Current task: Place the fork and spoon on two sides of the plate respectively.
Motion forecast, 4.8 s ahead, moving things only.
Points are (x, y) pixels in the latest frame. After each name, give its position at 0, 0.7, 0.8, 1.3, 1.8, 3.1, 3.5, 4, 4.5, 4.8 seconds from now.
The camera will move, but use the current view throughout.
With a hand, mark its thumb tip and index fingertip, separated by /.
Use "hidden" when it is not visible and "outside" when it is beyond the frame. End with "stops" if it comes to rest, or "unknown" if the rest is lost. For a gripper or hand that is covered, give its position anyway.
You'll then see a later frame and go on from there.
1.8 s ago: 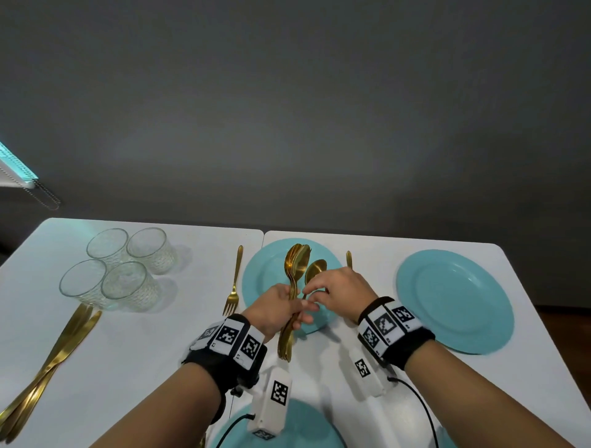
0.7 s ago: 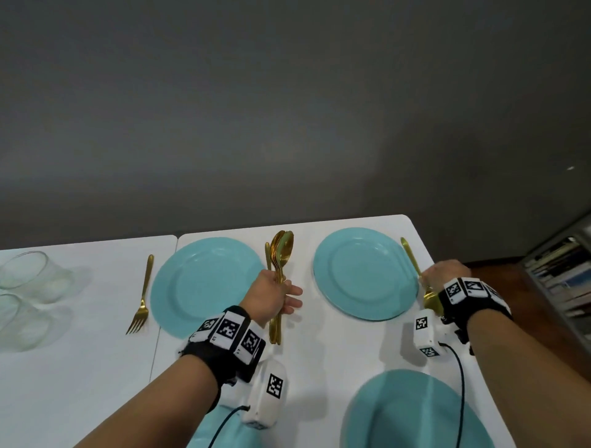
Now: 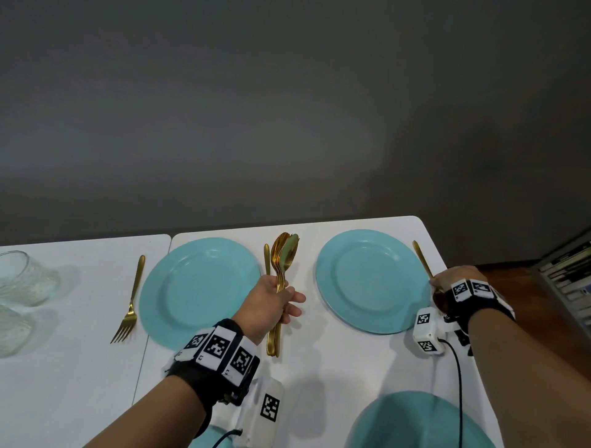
bunch of gold forks and spoons: (279, 288) (274, 287) (275, 286) (262, 292) (269, 330) outside outside outside outside outside
gold spoon: (430, 275) (423, 264) (424, 266) (430, 274) stops
gold spoon: hidden hidden hidden (284, 283) (304, 302) (495, 424) (478, 408) (483, 404) (511, 418) (511, 418)
left hand: (289, 283)/(288, 282) (283, 291)/(286, 294) (286, 293)/(292, 297) (272, 293)/(283, 296) (281, 328)/(296, 334) outside outside outside outside outside
right hand: (428, 284)/(435, 279) (420, 249)/(421, 256) (390, 237)/(388, 237) (271, 284)/(268, 284) (290, 317)/(291, 330) outside outside outside outside outside

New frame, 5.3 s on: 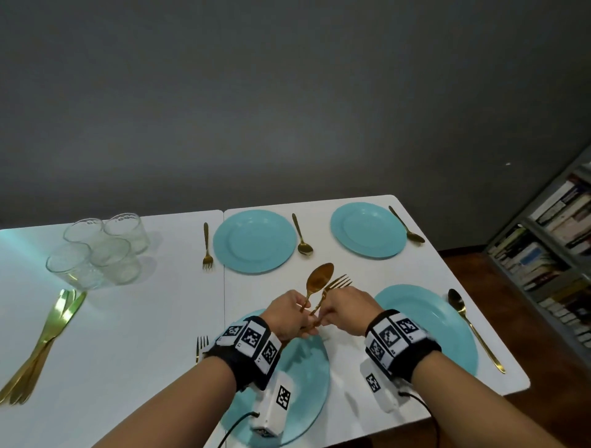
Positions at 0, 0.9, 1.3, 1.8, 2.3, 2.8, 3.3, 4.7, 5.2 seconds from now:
bunch of gold forks and spoons: (307, 303) (265, 231) (262, 231) (261, 234) (260, 238) (288, 282) (315, 341) hidden hidden
gold fork: (323, 300) (327, 240) (324, 229) (326, 229) stops
gold fork: (304, 284) (268, 233) (264, 234) (263, 236) (263, 240) (293, 280) (322, 335) (365, 343) (366, 344)
gold spoon: (304, 300) (262, 232) (259, 233) (257, 236) (258, 240) (286, 282) (311, 339) (296, 345) (301, 344)
left hand: (313, 316)/(309, 306) (270, 228)/(266, 226) (268, 230)/(264, 227) (266, 234)/(263, 229) (265, 236)/(262, 233) (297, 286)/(297, 278) (319, 349)/(318, 335) (302, 349)/(301, 336) (308, 346)/(306, 337)
right hand: (321, 315)/(316, 316) (333, 239)/(336, 245) (326, 229)/(328, 232) (326, 227)/(328, 229) (316, 222)/(318, 227) (291, 268)/(293, 274) (321, 337)/(321, 342) (376, 347)/(374, 347) (374, 347)/(372, 348)

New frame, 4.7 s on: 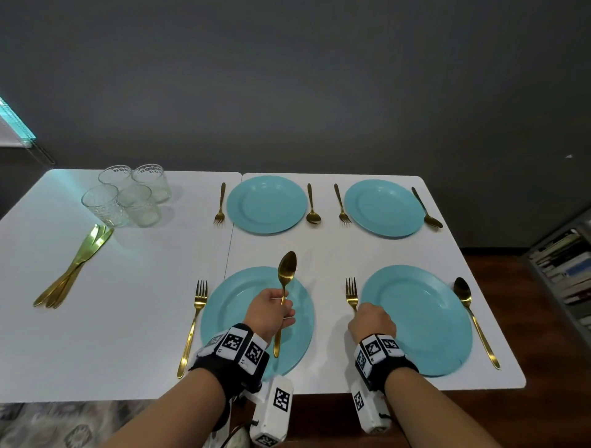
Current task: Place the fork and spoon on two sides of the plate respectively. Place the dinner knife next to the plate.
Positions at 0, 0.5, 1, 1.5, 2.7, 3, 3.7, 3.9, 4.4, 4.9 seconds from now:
gold spoon: (283, 301) (288, 302) (307, 318) (334, 333) (274, 306) stops
bunch of gold knives: (75, 266) (75, 266) (75, 266) (75, 266) (75, 266) (94, 266) (108, 277) (108, 280) (125, 294) (156, 264)
left hand: (286, 304)/(288, 293) (292, 302)/(292, 295) (306, 313)/(311, 310) (295, 315)/(297, 314) (193, 279)/(194, 280) (88, 270)/(85, 266) (74, 285)/(65, 286) (70, 283)/(75, 290) (82, 301)/(90, 298) (113, 261)/(119, 264)
right hand: (362, 317)/(362, 318) (360, 317)/(360, 318) (305, 326)/(303, 328) (328, 332)/(332, 334) (276, 288)/(277, 285) (176, 265)/(181, 265) (148, 266)/(153, 265) (145, 269)/(150, 268) (126, 280)/(130, 279) (110, 260)/(106, 263)

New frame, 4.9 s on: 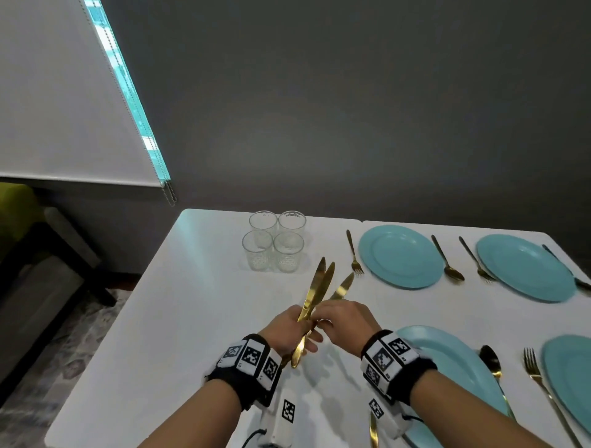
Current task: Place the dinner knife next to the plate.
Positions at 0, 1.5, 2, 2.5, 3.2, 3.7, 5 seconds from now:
bunch of gold knives: (307, 312) (293, 223) (297, 222) (297, 226) (316, 247) (389, 277) (407, 233)
gold knife: (325, 312) (339, 257) (343, 253) stops
gold knife: hidden hidden hidden hidden (333, 237) (420, 292) (474, 268)
left hand: (313, 315)/(316, 319) (295, 230)/(299, 228) (299, 230)/(303, 229) (300, 234)/(305, 232) (317, 242)/(326, 254) (394, 273)/(402, 289) (410, 232)/(411, 236)
right hand: (317, 316)/(306, 316) (339, 250)/(348, 251) (347, 242)/(349, 242) (347, 248)/(350, 247) (328, 250)/(321, 254) (401, 293)/(393, 293) (470, 258)/(470, 260)

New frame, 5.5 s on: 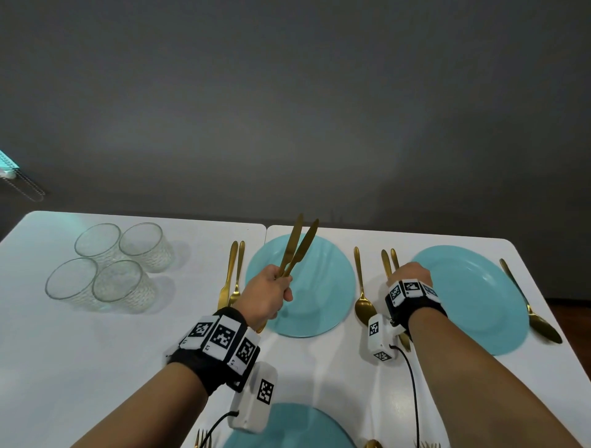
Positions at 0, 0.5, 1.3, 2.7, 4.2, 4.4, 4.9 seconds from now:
gold knife: hidden hidden (290, 394) outside outside stops
gold knife: hidden hidden (295, 329) (294, 369) (291, 387) (288, 397) (266, 400)
left hand: (288, 270)/(290, 276) (281, 279)/(290, 286) (264, 421)/(274, 444) outside outside outside outside
right hand: (399, 279)/(396, 282) (395, 276)/(397, 280) (280, 411)/(263, 412) outside outside outside outside

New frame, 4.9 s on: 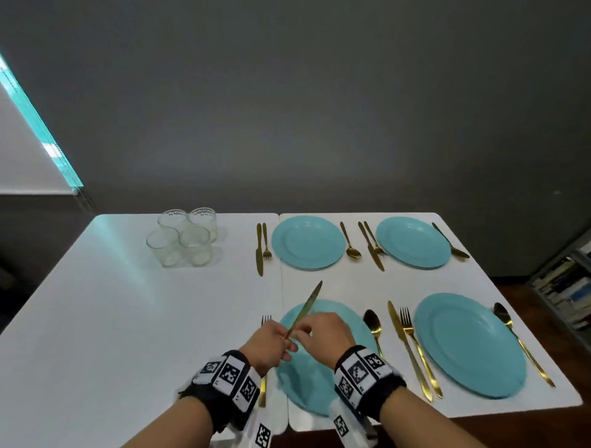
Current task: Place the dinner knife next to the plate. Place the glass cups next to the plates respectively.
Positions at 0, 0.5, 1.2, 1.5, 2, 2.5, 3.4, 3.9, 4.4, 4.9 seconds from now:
gold knife: (294, 325) (270, 327) (274, 359) (273, 361) (276, 361) (279, 360) (286, 368) stops
clear glass cup: (165, 247) (165, 247) (165, 247) (165, 247) (165, 247) (165, 247) (165, 247) (165, 245) (156, 252) (175, 261)
clear glass cup: (197, 246) (197, 246) (197, 246) (197, 246) (197, 246) (197, 246) (197, 246) (198, 244) (203, 243) (239, 251)
left hand: (286, 342)/(296, 345) (235, 352)/(243, 340) (204, 350)/(209, 344) (209, 346)/(214, 342) (211, 348)/(216, 344) (208, 349)/(213, 344) (166, 263)/(144, 266) (180, 256)/(155, 244) (172, 262)/(150, 253) (193, 272)/(173, 258)
right hand: (293, 329)/(293, 332) (242, 340)/(244, 345) (256, 365)/(261, 369) (253, 367)/(259, 368) (250, 367)/(262, 367) (252, 367)/(265, 367) (196, 266)/(223, 258) (187, 263)/(209, 243) (192, 261)/(212, 251) (226, 260)/(250, 250)

